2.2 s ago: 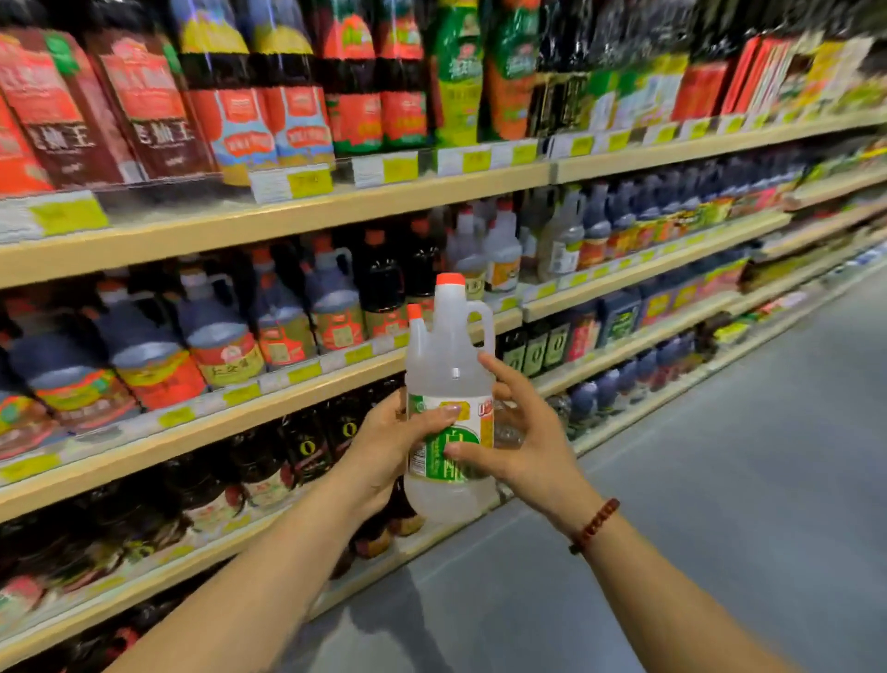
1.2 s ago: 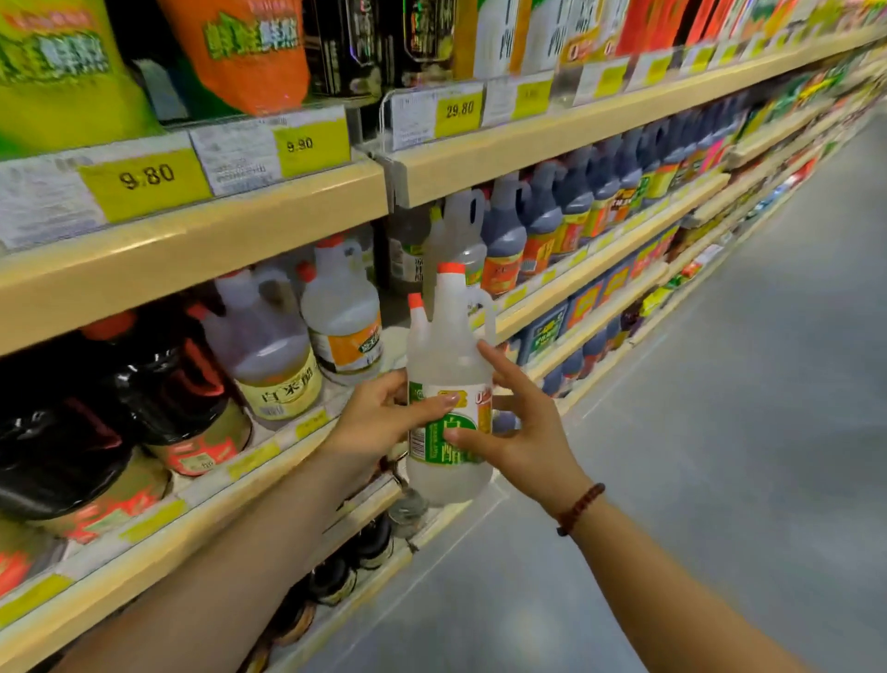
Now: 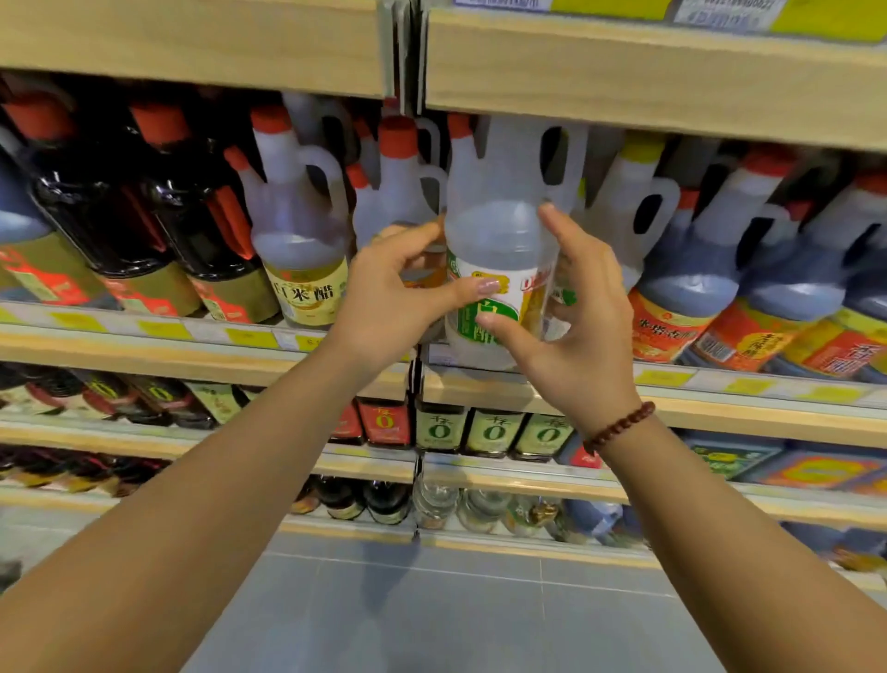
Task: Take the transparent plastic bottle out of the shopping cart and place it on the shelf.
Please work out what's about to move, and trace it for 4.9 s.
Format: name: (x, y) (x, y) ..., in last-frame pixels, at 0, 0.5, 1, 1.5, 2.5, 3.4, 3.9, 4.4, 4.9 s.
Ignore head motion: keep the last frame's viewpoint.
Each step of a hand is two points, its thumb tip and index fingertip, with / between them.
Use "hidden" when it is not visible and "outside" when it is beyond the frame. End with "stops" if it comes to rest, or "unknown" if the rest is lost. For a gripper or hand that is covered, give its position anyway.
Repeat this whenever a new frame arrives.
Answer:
clear vinegar bottle with red cap and green label: (499, 250) (500, 243) (492, 242) (492, 247) (499, 234) (496, 226) (483, 223) hidden hidden
left hand: (498, 282)/(484, 221) (487, 288)/(443, 213) (484, 296)/(443, 234) (471, 316)/(462, 242) (438, 281)/(472, 244) (480, 276)/(471, 253) (274, 304)/(278, 235) outside unknown
right hand: (484, 308)/(549, 209) (483, 303)/(533, 230) (485, 311)/(517, 245) (501, 317)/(517, 250) (518, 309)/(504, 268) (514, 291)/(503, 261) (287, 292)/(274, 222) outside unknown

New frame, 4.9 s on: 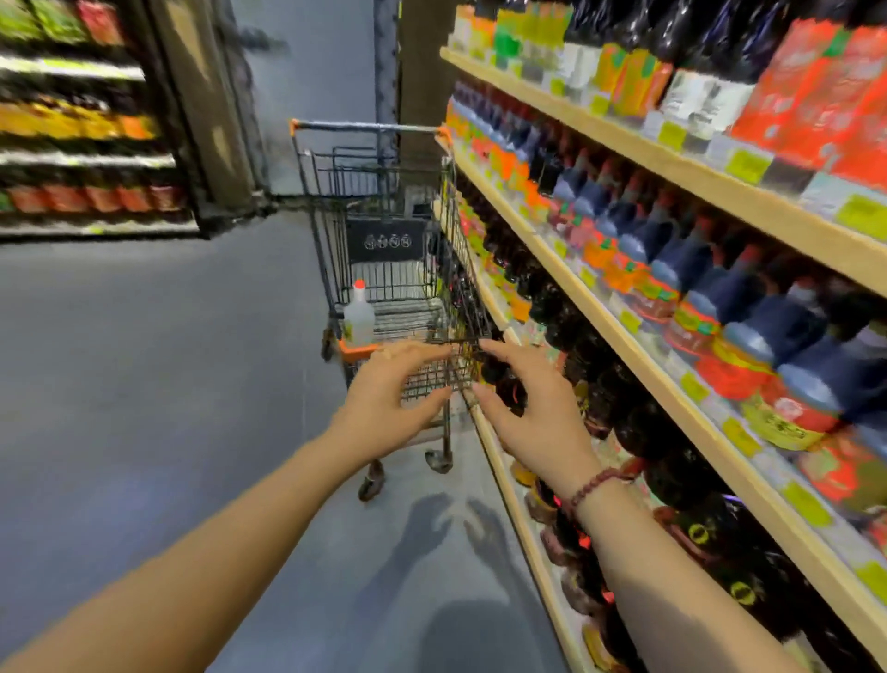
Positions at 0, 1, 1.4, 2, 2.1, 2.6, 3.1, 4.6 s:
clear vinegar bottle with red cap and green label: (359, 316) (359, 316) (359, 316) (359, 316) (357, 315) (368, 299) (382, 183) (571, 166)
left hand: (448, 389)/(449, 351) (386, 293)/(379, 277) (374, 291)/(362, 284) (362, 305)/(353, 302) (361, 306)/(352, 302) (356, 292)/(352, 293) (363, 191)/(355, 185) (542, 161)/(558, 150)
right hand: (473, 381)/(475, 338) (405, 280)/(402, 267) (383, 275)/(381, 268) (358, 300)/(362, 302) (353, 301)/(358, 305) (371, 275)/(377, 272) (389, 141)/(394, 156) (604, 75)/(586, 99)

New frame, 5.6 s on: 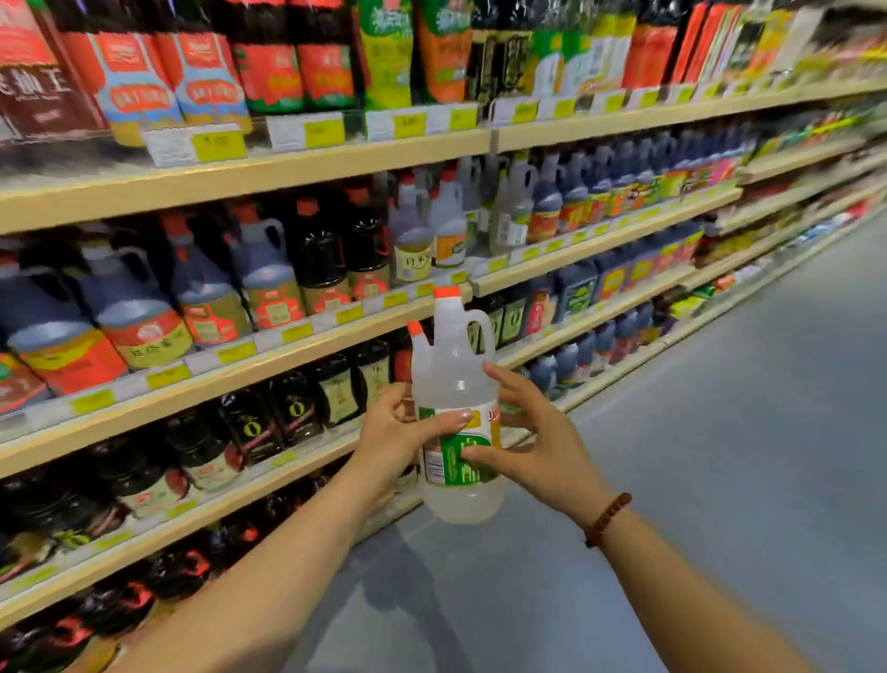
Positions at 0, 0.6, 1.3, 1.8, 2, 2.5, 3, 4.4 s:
clear vinegar bottle with red cap and green label: (457, 413) (515, 310) (531, 255) (524, 208) (517, 205) (501, 201) (490, 203) (490, 209)
left hand: (465, 420)/(446, 390) (524, 314)/(508, 302) (539, 251)/(508, 246) (533, 211)/(506, 203) (521, 205)/(502, 193) (507, 209)/(487, 190) (499, 224)/(477, 202) (488, 229)/(477, 204)
right hand: (462, 449)/(480, 360) (516, 330)/(538, 279) (534, 269)/(539, 228) (530, 228)/(529, 183) (524, 217)/(524, 175) (505, 224)/(508, 184) (499, 236)/(502, 200) (505, 215)/(499, 197)

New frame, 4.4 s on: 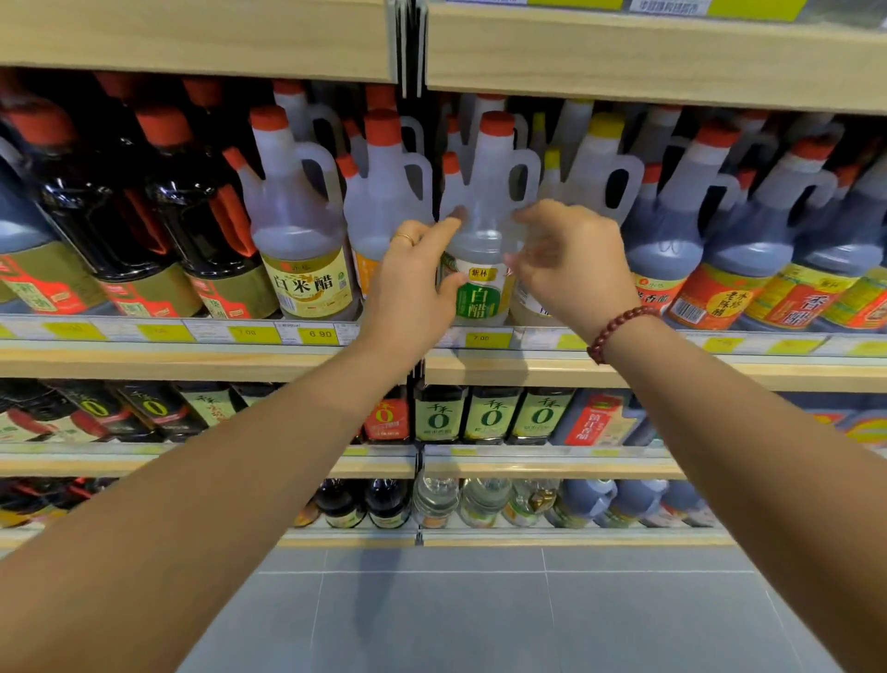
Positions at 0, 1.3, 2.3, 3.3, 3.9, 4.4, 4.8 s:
clear vinegar bottle with yellow cap: (579, 201) (568, 236) (569, 231) (576, 238) stops
left hand: (460, 271)/(454, 210) (479, 270)/(474, 222) (546, 277)/(559, 227) (331, 275)/(312, 212) (287, 263)/(241, 173) (286, 276)/(269, 208) (161, 285)/(144, 226)
right hand: (504, 255)/(515, 209) (584, 209)/(591, 184) (625, 197)/(630, 195) (415, 245)/(430, 180) (283, 206)/(319, 176) (288, 200)/(305, 142) (160, 221)/(159, 181)

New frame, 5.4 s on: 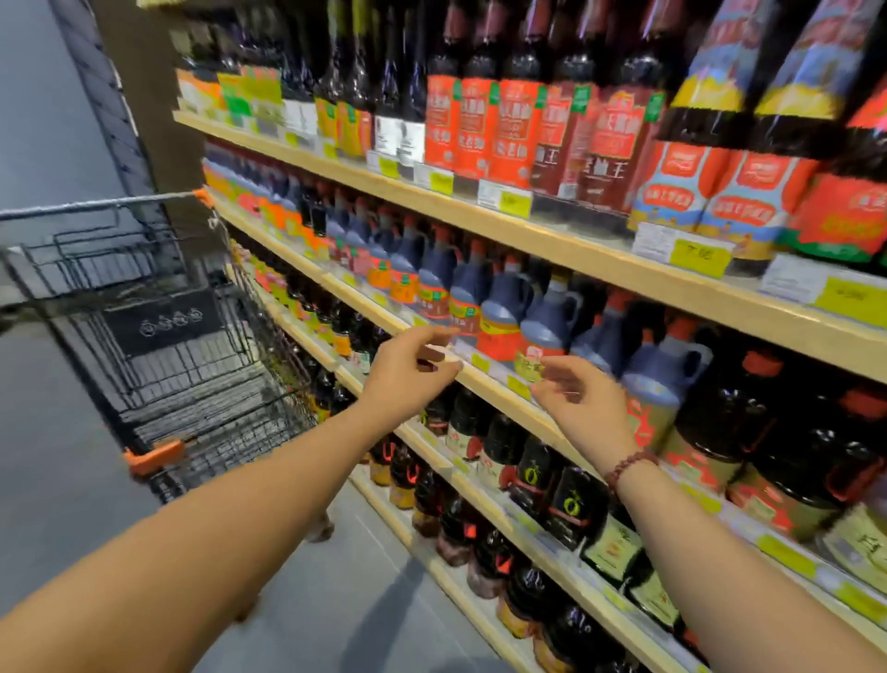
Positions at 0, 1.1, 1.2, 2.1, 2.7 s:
left hand: (459, 361)/(456, 332) (408, 283)/(408, 268) (420, 277)/(422, 265) (446, 267)/(452, 264) (410, 264)/(419, 253)
right hand: (532, 385)/(535, 364) (447, 301)/(464, 283) (449, 297)/(469, 280) (464, 297)/(482, 282) (419, 290)/(445, 276)

